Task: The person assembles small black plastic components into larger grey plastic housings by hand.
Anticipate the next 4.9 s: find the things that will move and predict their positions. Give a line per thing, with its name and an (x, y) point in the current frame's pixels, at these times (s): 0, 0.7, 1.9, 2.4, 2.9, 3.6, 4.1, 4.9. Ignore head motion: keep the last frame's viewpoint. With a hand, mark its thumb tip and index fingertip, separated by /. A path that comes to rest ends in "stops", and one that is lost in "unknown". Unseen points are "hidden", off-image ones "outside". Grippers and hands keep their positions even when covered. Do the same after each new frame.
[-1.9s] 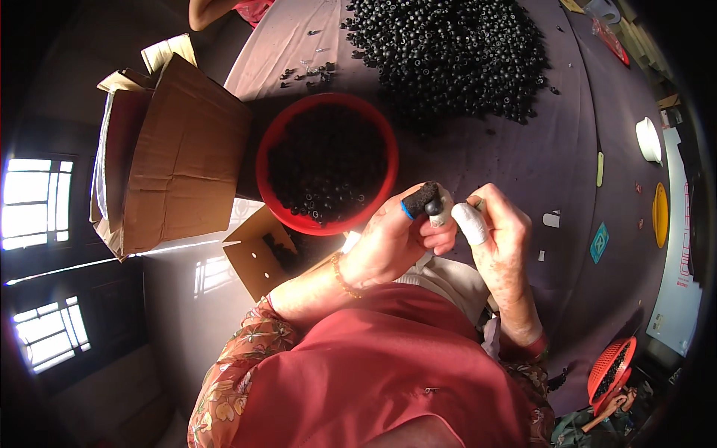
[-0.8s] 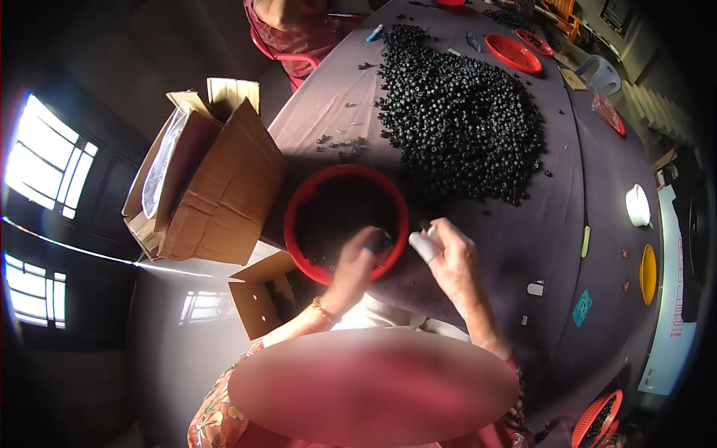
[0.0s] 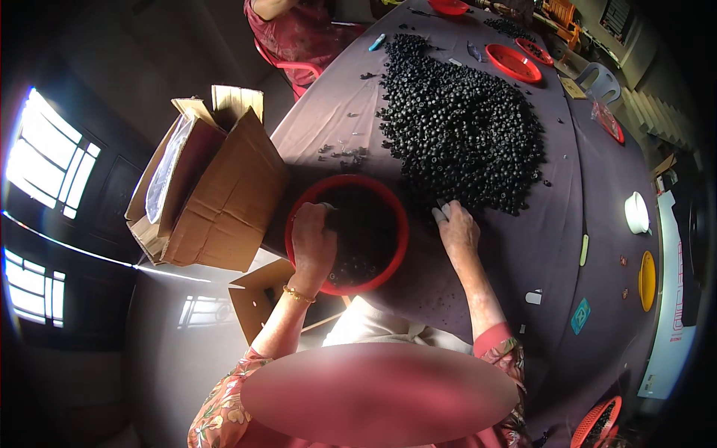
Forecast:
small trimming knife with taped handle: (445, 209) (457, 228) (469, 277) (472, 280) (465, 281) (471, 279) (466, 276) (454, 281)
small black plastic cap: hidden hidden (446, 259) (455, 264) (452, 266) (452, 271) (451, 270) (445, 273)
left hand: (327, 220)/(329, 212) (337, 230)/(345, 214) (438, 264)/(447, 258) (445, 261)/(458, 266) (444, 263)/(455, 270) (445, 253)/(461, 269) (443, 257)/(457, 267) (438, 267)/(449, 273)
right hand: (437, 210)/(447, 211) (452, 233)/(459, 228) (445, 268)/(450, 263) (452, 273)/(463, 263) (453, 279)/(459, 265) (449, 279)/(471, 282) (440, 278)/(468, 280) (434, 282)/(460, 285)

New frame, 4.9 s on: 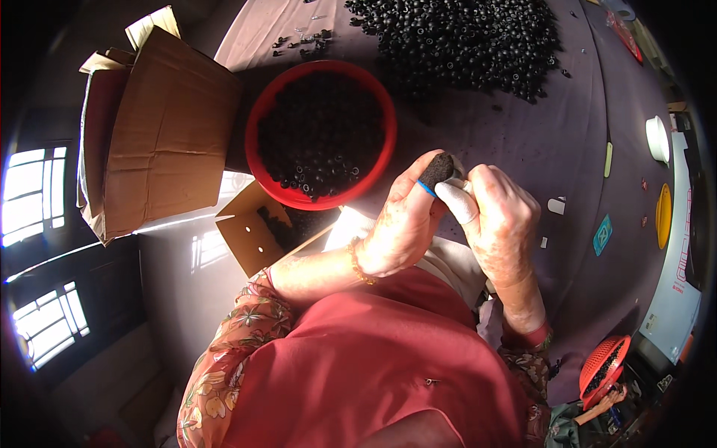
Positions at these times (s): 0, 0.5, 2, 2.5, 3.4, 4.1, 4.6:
small trimming knife with taped handle: (465, 186) (496, 174) (446, 142) (435, 116) (470, 203) (481, 181) (476, 179)
small black plastic cap: (453, 176) (448, 169) (400, 179) hidden hidden hidden hidden
left hand: (442, 167)/(458, 175) (432, 152)/(443, 184) (386, 177)/(394, 179) (319, 159)/(327, 125) (449, 186)/(458, 180) (447, 158)/(463, 176) (448, 169)/(463, 173)
right hand: (437, 188)/(473, 192) (494, 177)/(494, 151) (429, 147)/(437, 148) (428, 122)/(437, 115) (465, 194)/(472, 177) (468, 182)/(486, 177) (445, 180)/(481, 179)

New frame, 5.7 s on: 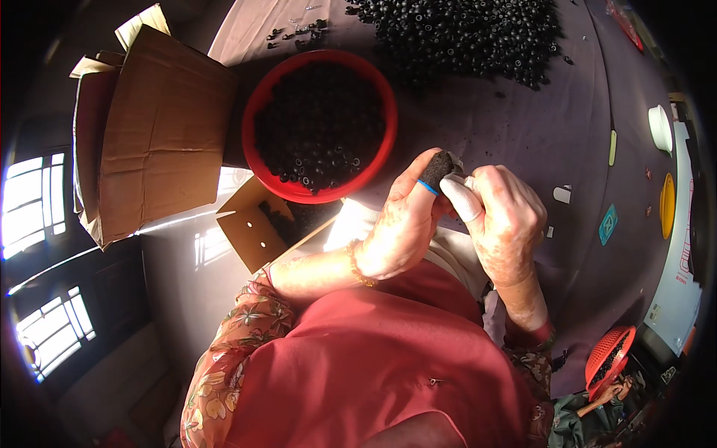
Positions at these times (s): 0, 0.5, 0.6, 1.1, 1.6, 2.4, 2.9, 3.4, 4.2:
small trimming knife with taped handle: (466, 181) (495, 180) (491, 173) (482, 122) (441, 82) (501, 171) (502, 186) (499, 159) (472, 165)
left hand: (442, 162)/(455, 164) (440, 157)/(454, 178) (438, 155)/(453, 176) (341, 155)/(346, 133) (325, 151)/(332, 120) (453, 159)/(471, 159) (450, 158)/(471, 153) (441, 149)/(462, 167) (442, 151)/(455, 172)
right hand: (443, 185)/(476, 189) (458, 186)/(486, 176) (461, 180)/(488, 170) (464, 124)/(479, 123) (431, 85)/(444, 84) (468, 169)/(473, 155) (467, 174)/(472, 151) (489, 167)/(486, 160) (479, 163)/(477, 176)

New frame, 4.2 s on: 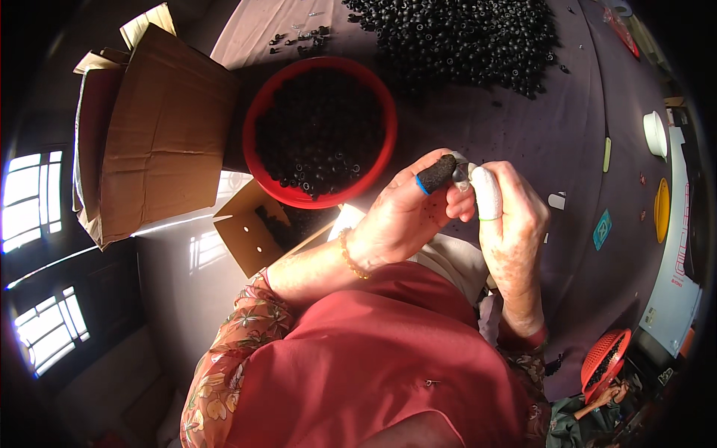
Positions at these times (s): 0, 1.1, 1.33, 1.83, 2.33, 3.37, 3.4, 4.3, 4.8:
small trimming knife with taped handle: (470, 171) (477, 198) (491, 186) (461, 139) (422, 94) (503, 169) (501, 167) (476, 180) (473, 178)
small black plastic cap: (458, 174) (457, 177) (452, 175) (404, 182) hidden hidden hidden hidden hidden
left hand: (441, 158)/(454, 178) (440, 162)/(460, 177) (435, 161)/(462, 179) (393, 184)/(396, 176) (309, 158)/(316, 118) (449, 153)/(460, 174) (446, 152)/(457, 176) (445, 156)/(463, 172) (442, 158)/(460, 173)
right hand: (477, 170)/(474, 183) (449, 198)/(480, 193) (465, 185)/(487, 181) (448, 141)/(462, 140) (415, 103)/(427, 100) (488, 173)/(489, 162) (490, 174)/(488, 164) (441, 188)/(477, 185) (438, 186)/(475, 186)

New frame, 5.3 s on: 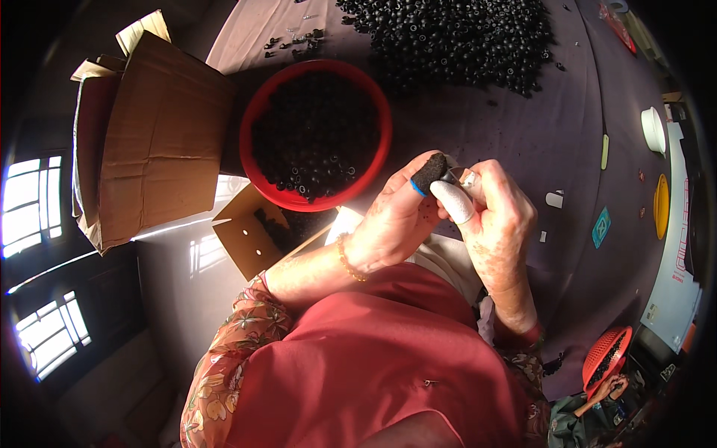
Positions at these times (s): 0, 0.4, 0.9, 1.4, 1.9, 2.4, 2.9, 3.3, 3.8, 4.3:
small trimming knife with taped handle: (467, 179) (457, 187) (472, 187) (462, 175) (457, 88) (445, 92) (472, 184) (476, 191) (474, 182) (467, 180)
small black plastic cap: (448, 177) (444, 177) (444, 175) (435, 171) hidden hidden hidden hidden hidden hidden
left hand: (435, 162)/(453, 175) (433, 164)/(448, 177) (432, 165)/(445, 180) (422, 167)/(432, 195) (286, 150)/(292, 114) (354, 155)/(365, 130) (450, 180)/(456, 170) (436, 172)/(451, 168) (428, 158)/(459, 173) (430, 159)/(448, 183)
right hand: (431, 187)/(468, 186) (429, 189)/(463, 192) (433, 194)/(471, 191) (435, 176)/(456, 184) (444, 90)/(456, 96) (433, 98)/(446, 92) (463, 185)/(471, 165) (452, 189)/(465, 169) (448, 186)/(471, 184) (434, 188)/(473, 187)

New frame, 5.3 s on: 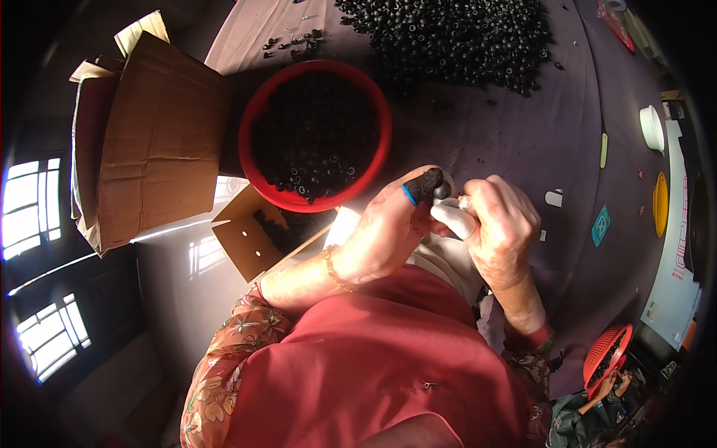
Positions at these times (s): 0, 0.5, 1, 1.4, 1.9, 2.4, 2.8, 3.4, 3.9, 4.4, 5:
small trimming knife with taped handle: (457, 203) (467, 193) (456, 192) (455, 194) (480, 195) (448, 157) (451, 94) (468, 153) (490, 186) (498, 190) (492, 167)
small black plastic cap: (441, 190) (433, 180) (433, 181) (434, 182) (435, 181) (395, 178) hidden hidden hidden hidden hidden
left hand: (427, 175)/(437, 195) (415, 164)/(435, 182) (415, 171)/(441, 181) (417, 177)/(440, 181) (421, 166)/(437, 188) (379, 176)/(391, 169) (284, 161)/(292, 121) (430, 165)/(437, 160) (452, 171)/(460, 173) (451, 163)/(462, 166) (442, 155)/(454, 179)
right hand: (435, 201)/(469, 200) (437, 193)/(465, 197) (421, 197)/(460, 200) (423, 196)/(458, 202) (450, 195)/(466, 198) (435, 164)/(453, 165) (449, 100)/(460, 97) (450, 149)/(457, 144) (464, 176)/(467, 173) (466, 177)/(470, 169) (484, 179)/(482, 161)

